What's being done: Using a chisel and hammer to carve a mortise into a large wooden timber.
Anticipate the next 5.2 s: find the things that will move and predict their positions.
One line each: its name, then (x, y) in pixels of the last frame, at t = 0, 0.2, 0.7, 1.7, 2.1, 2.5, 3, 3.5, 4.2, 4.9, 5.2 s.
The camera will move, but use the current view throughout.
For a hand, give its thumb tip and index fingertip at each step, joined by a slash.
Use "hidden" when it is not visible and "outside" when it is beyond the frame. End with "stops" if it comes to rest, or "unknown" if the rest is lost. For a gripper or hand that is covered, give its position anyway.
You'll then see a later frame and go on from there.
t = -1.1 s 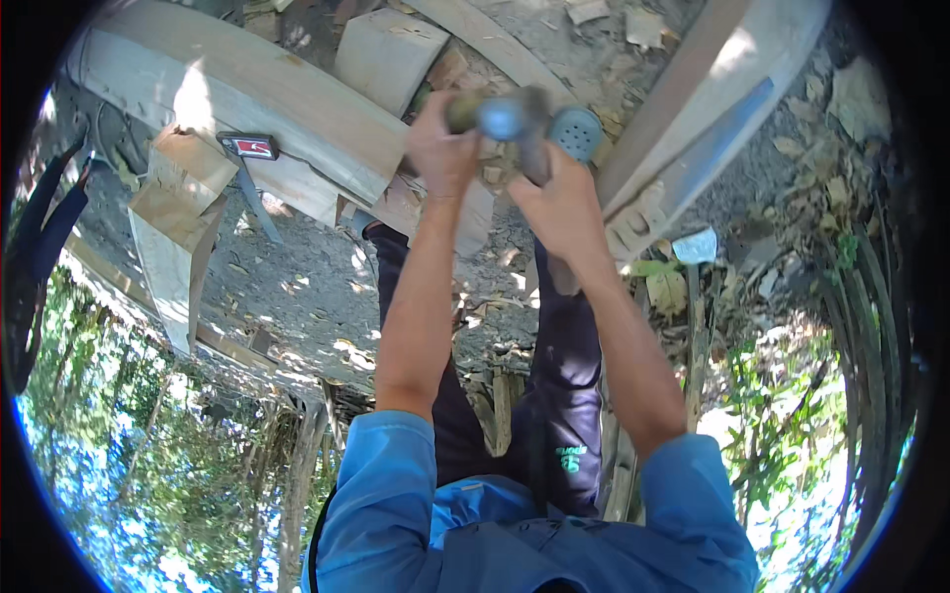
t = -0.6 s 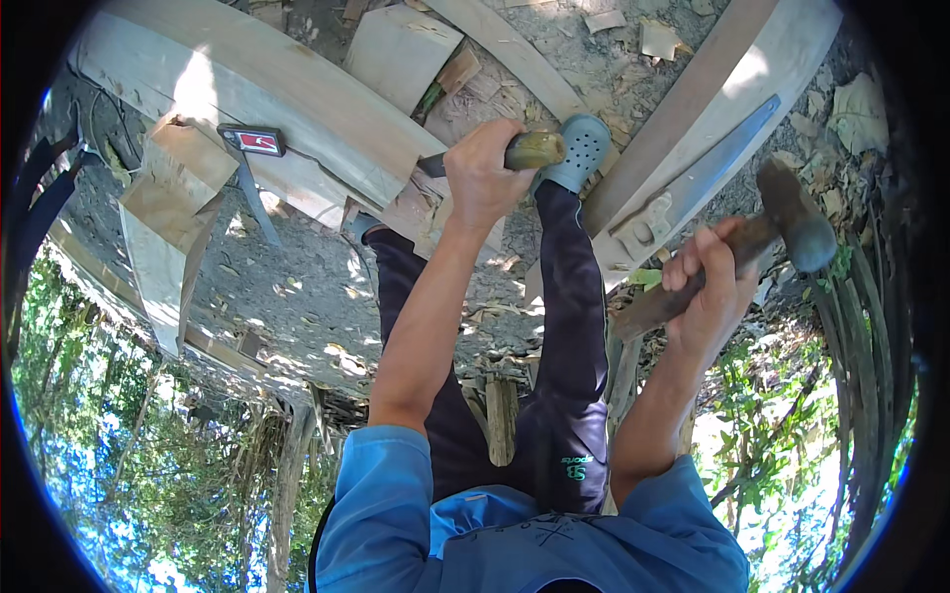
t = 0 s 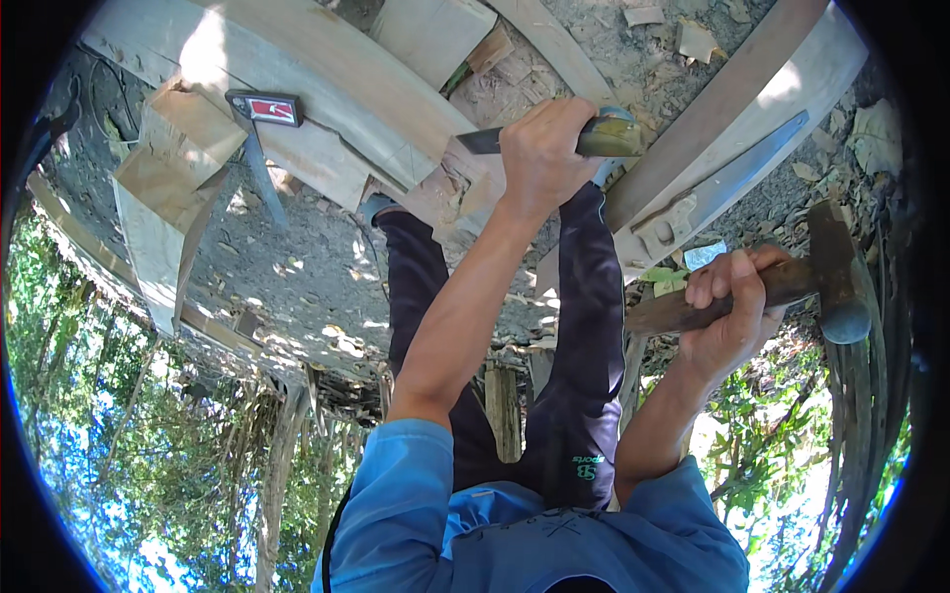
wide chisel with olive-green handle: (549, 139) (541, 128) (516, 128) (554, 146) (552, 145) (540, 151) (543, 146) (539, 142) (488, 178) (428, 215) (484, 166)
hammer with wooden handle: (757, 289) (750, 281) (611, 202) (740, 210) (694, 207) (644, 205) (719, 197) (740, 207) (702, 202) (657, 234) (724, 164)
left hand: (595, 138)/(587, 117) (589, 131)/(577, 104) (576, 127)/(558, 102) (608, 143)/(597, 120) (602, 142)/(592, 118) (591, 148)/(578, 124) (594, 143)/(583, 121) (592, 146)/(581, 119) (535, 178)/(510, 152) (467, 195)/(435, 190) (521, 150)/(492, 144)
right hand: (734, 261)/(750, 261) (732, 250)/(747, 253) (594, 208)/(603, 199) (711, 195)/(717, 197) unknown

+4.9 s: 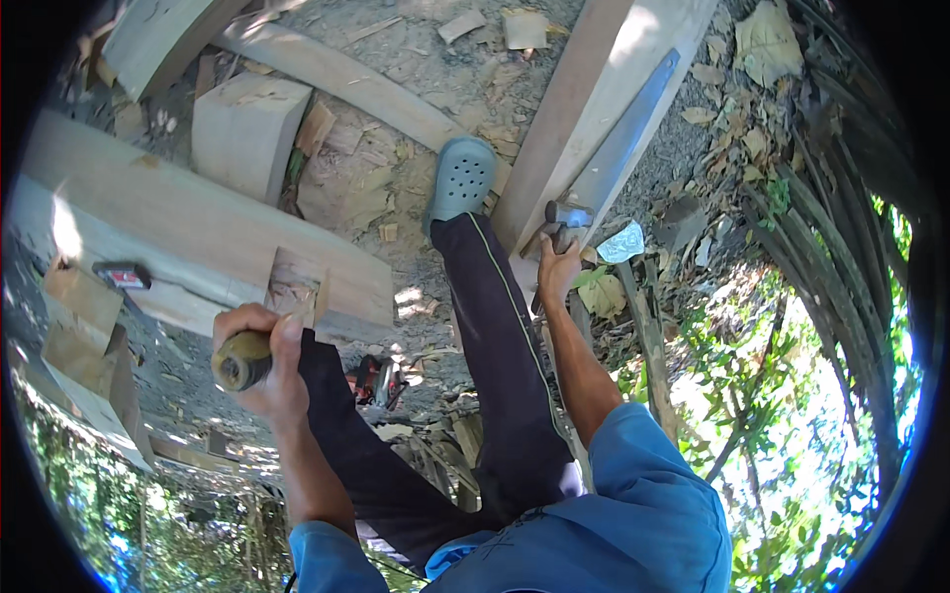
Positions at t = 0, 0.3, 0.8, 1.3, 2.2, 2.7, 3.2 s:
wide chisel with olive-green handle: (261, 347) (279, 290) (56, 403) (202, 530) (209, 272) (228, 247) (243, 214)
hammer with wooden handle: (558, 243) (606, 143) (635, 129) (629, 120) (602, 84) (282, 20) (222, 46)
left hand: (290, 314)/(262, 318) (314, 253)/(284, 259) (49, 378)/(47, 340) (192, 584)/(151, 533) (131, 271)/(159, 230) (197, 186)/(211, 196) (218, 166)/(227, 158)
right hand: (545, 231)/(563, 235) (587, 146)/(606, 150) (607, 137)/(621, 129) (607, 128)/(612, 115) (571, 83)/(572, 64) (264, 55)/(268, 28) (201, 91)/(200, 61)

